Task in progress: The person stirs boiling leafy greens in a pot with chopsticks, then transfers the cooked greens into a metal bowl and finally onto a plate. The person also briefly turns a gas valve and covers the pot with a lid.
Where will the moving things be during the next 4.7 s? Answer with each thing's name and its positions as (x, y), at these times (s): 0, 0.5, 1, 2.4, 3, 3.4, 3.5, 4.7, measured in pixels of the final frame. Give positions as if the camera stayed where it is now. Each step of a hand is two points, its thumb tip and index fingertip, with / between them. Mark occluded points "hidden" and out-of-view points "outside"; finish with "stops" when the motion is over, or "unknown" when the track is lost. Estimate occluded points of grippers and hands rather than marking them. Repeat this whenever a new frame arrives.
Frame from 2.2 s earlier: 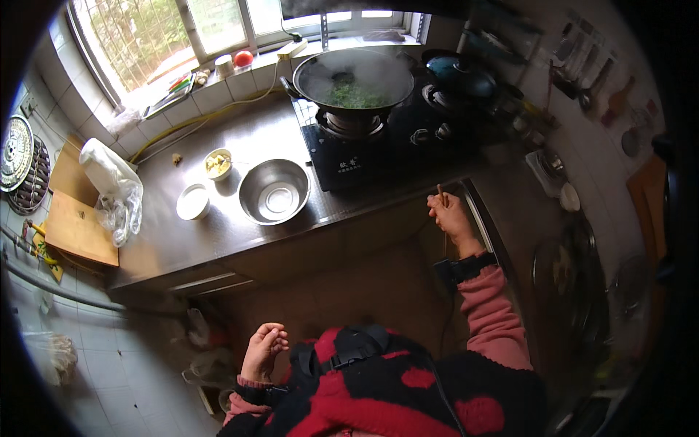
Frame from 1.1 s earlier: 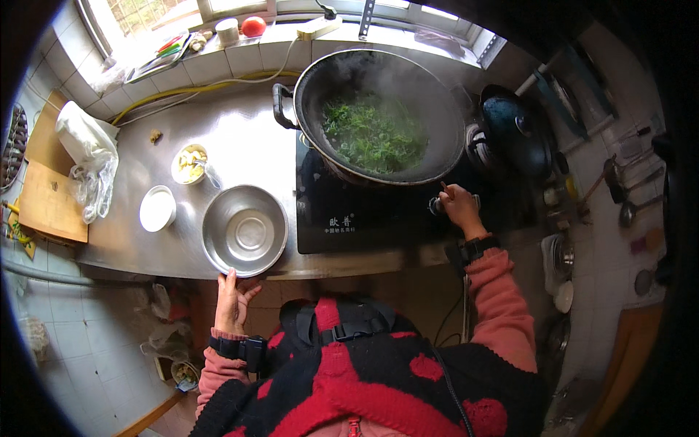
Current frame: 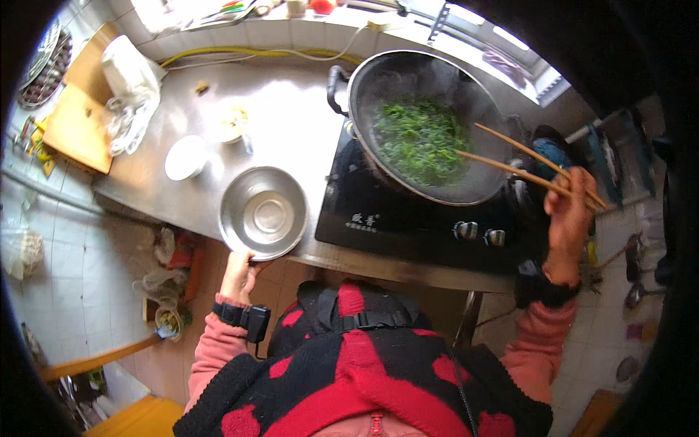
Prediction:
pair of wooden chopsticks: (532, 169) (478, 142) (478, 125) (582, 65) (572, 68) (577, 76) (577, 76) (573, 87)
large steel bowl: (263, 213) (265, 222) (322, 235) (351, 219) (350, 218) (352, 218) (352, 218) (355, 210)
bunch of leafy greens: (421, 142) (420, 137) (412, 123) (507, 24) (504, 39) (511, 43) (511, 44) (503, 48)
left hand: (255, 250)/(260, 238) (242, 266)/(248, 249) (285, 274)/(290, 253) (319, 248)/(312, 230) (315, 248)/(313, 235) (318, 248)/(312, 228) (320, 248)/(313, 226) (314, 235)/(307, 221)
right hand: (579, 175)/(570, 169) (510, 128)/(500, 124) (510, 114)/(501, 121) (627, 126)/(612, 108) (616, 126)/(603, 111) (622, 137)/(607, 121) (622, 140)/(608, 124) (620, 144)/(605, 131)

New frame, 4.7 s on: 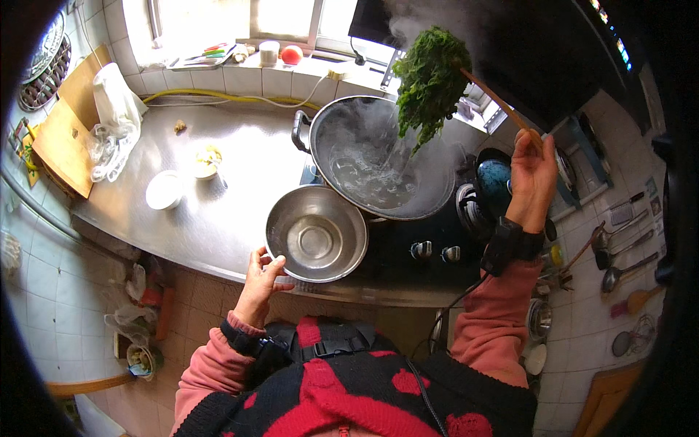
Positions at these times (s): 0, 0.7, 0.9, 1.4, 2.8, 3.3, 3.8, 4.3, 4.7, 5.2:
pair of wooden chopsticks: (500, 103) (496, 119) (494, 116) (495, 119) (498, 121) (500, 114) (410, 217) (362, 244) (361, 259) (361, 264)
bunch of leafy greens: (431, 81) (414, 88) (419, 89) (421, 91) (420, 92) (383, 74) (313, 208) (309, 244) stops
right hand: (551, 138)/(535, 132) (537, 143)/(525, 136) (539, 145)/(525, 138) (541, 148)/(527, 141) (548, 155)/(531, 147) (562, 158)/(541, 146) (475, 211)/(449, 216) (390, 237)/(376, 238) (386, 262)/(382, 255) (377, 276)/(374, 265)

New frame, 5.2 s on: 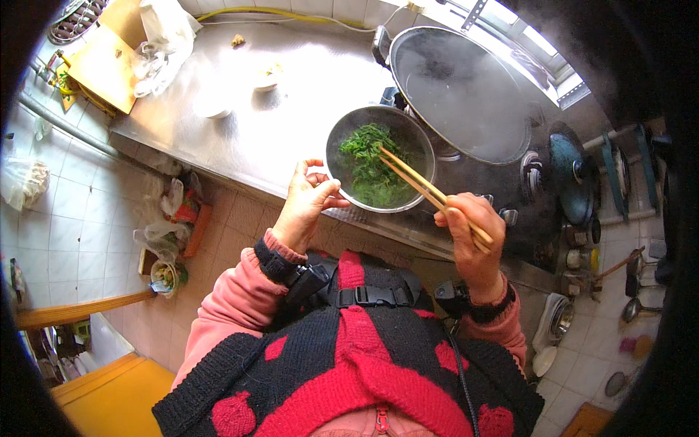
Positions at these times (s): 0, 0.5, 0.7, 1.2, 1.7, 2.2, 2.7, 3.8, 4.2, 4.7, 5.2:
pair of wooden chopsticks: (435, 194) (435, 184) (447, 191) (444, 191) (431, 195) (435, 184) (380, 199) (509, 105) (497, 78) (487, 81) (497, 71)
large steel bowl: (380, 158) (381, 158) (381, 158) (381, 158) (381, 159) (374, 162) (298, 158) (290, 147) stops
bunch of leafy greens: (375, 164) (375, 165) (375, 164) (377, 163) (377, 162) (367, 168) (295, 164) (289, 151) stops
small scrap of greens: hidden hidden hidden hidden hidden hidden hidden (464, 115) (447, 82) (437, 83) (433, 64)
left hand: (337, 183)/(324, 163) (338, 183)/(323, 163) (337, 183)/(322, 163) (337, 184)/(321, 162) (339, 180)/(328, 166) (333, 191)/(341, 187) (267, 195)/(275, 179) (273, 185)/(277, 180) (276, 199)/(275, 191) (279, 204)/(278, 196) (272, 208)/(270, 201)
right hand: (450, 212)/(449, 200) (458, 195)/(452, 188) (468, 197)/(463, 189) (462, 202)/(457, 195) (455, 207)/(450, 201) (455, 196)/(450, 187) (403, 215)/(401, 205) (530, 95)/(524, 97) (525, 68)/(517, 75) (510, 70)/(503, 76) (539, 66)/(527, 71)

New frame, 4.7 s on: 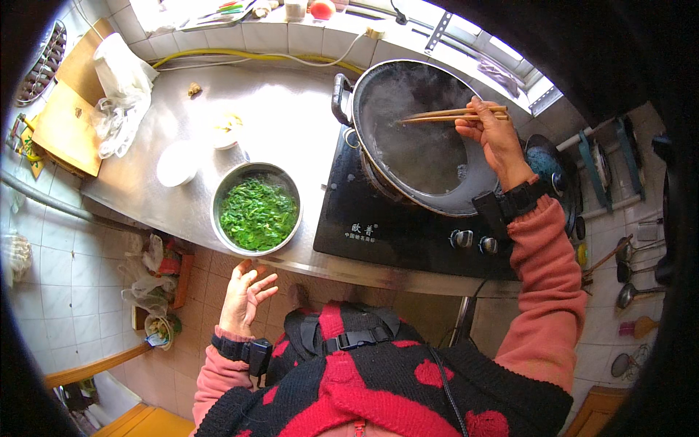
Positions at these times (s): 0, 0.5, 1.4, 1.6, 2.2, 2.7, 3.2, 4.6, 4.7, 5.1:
pair of wooden chopsticks: (452, 115) (463, 105) (295, 205) (304, 205) (418, 307) (483, 388) (500, 408) hidden hidden hidden
small scrap of greens: (398, 123) (391, 108) hidden hidden hidden hidden hidden hidden hidden hidden
glass pot lid: hidden hidden hidden hidden (494, 410) (494, 410) (494, 410) (421, 127) stops
left hand: (253, 271)/(251, 258) (248, 275)/(245, 263) (225, 294)/(226, 282) (225, 292)/(228, 281) (280, 297)/(285, 287) (388, 356)/(392, 348) (381, 369)/(384, 361) (258, 322)/(262, 315) (257, 322)/(262, 315) (261, 317)/(266, 310)
right hand: (477, 99)/(469, 106) (510, 94)/(496, 101) (294, 203)/(295, 198) (310, 208)/(310, 202) (419, 314)/(423, 312) (503, 421)/(503, 418) (498, 405)/(498, 407) (440, 99)/(450, 99) (438, 99)/(448, 99) (431, 97)/(447, 101)

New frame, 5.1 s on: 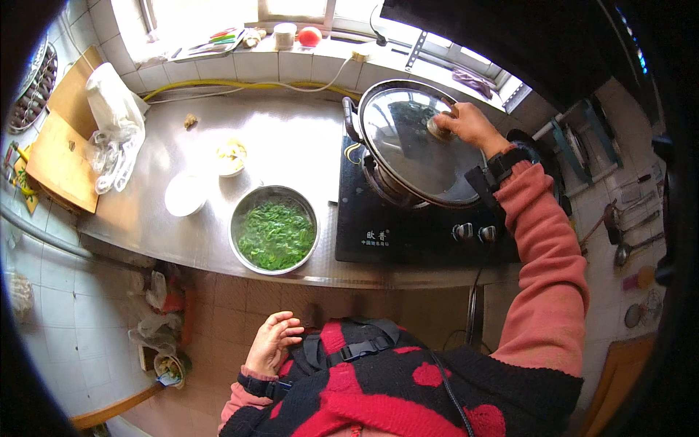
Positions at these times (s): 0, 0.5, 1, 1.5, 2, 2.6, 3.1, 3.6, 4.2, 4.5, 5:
pair of wooden chopsticks: hidden (576, 246) (544, 368) (537, 368) (542, 336) (546, 323) stops
white floral plate: (553, 292) (553, 292) (553, 292) (553, 292) (553, 292) (553, 292) (552, 290) (556, 289) (554, 277) (554, 287) (528, 313)
left hand: (287, 322)/(290, 315) (318, 310)/(323, 305) (421, 321)/(424, 317) (508, 333)/(505, 329) (537, 306)/(533, 306) (543, 282)/(543, 279) (548, 281)/(545, 282) (553, 283)/(553, 277) (544, 274)/(541, 269) (542, 283)/(540, 276) (515, 313)/(513, 298)
right hand: (437, 115)/(450, 119) (575, 217)/(572, 225) (568, 348)/(566, 351) (557, 352)/(555, 354) (558, 320)/(556, 321) (555, 309)/(552, 310) (556, 307)/(556, 308) (563, 312)/(563, 314) (556, 308)/(555, 310) (564, 310)/(556, 312) (544, 320)/(541, 322)

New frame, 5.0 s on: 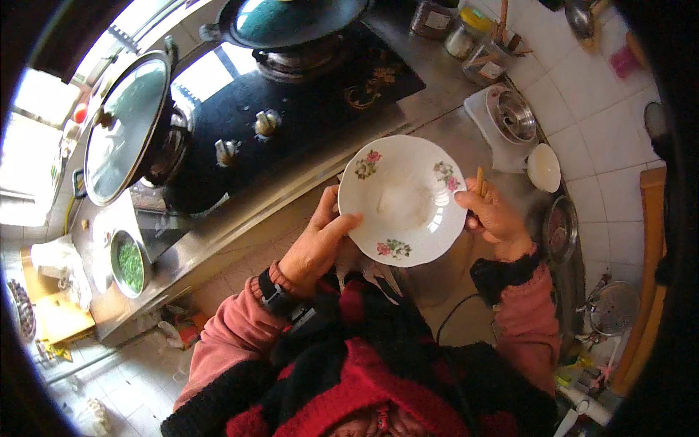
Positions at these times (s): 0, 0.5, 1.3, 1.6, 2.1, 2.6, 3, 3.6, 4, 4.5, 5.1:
pair of wooden chopsticks: (479, 194) (470, 327) (501, 403) (493, 379) (216, 364) (136, 288) (128, 277) (126, 282) (131, 281) (140, 266) (153, 260)
white floral plate: (402, 201) (390, 267) (517, 353) (403, 387) (171, 366) (130, 319) (128, 297) stops
left hand: (358, 217)/(359, 188) (346, 273)/(357, 238) (508, 352)/(516, 322) (375, 391)/(377, 357) (175, 377)/(165, 360) (136, 330)/(136, 326) (136, 312)/(136, 307) (109, 299)/(112, 294) (103, 279)/(106, 270) (105, 284)/(109, 277) (124, 315)/(124, 310)
right hand: (459, 194)/(455, 199) (464, 298)/(457, 305) (522, 386)/(515, 381) (520, 372)/(510, 357) (230, 387)/(240, 377) (125, 277)/(131, 277) (114, 267)/(122, 267) (112, 275)/(120, 276) (120, 281)/(126, 279) (141, 267)/(143, 261) (153, 254)/(154, 249)

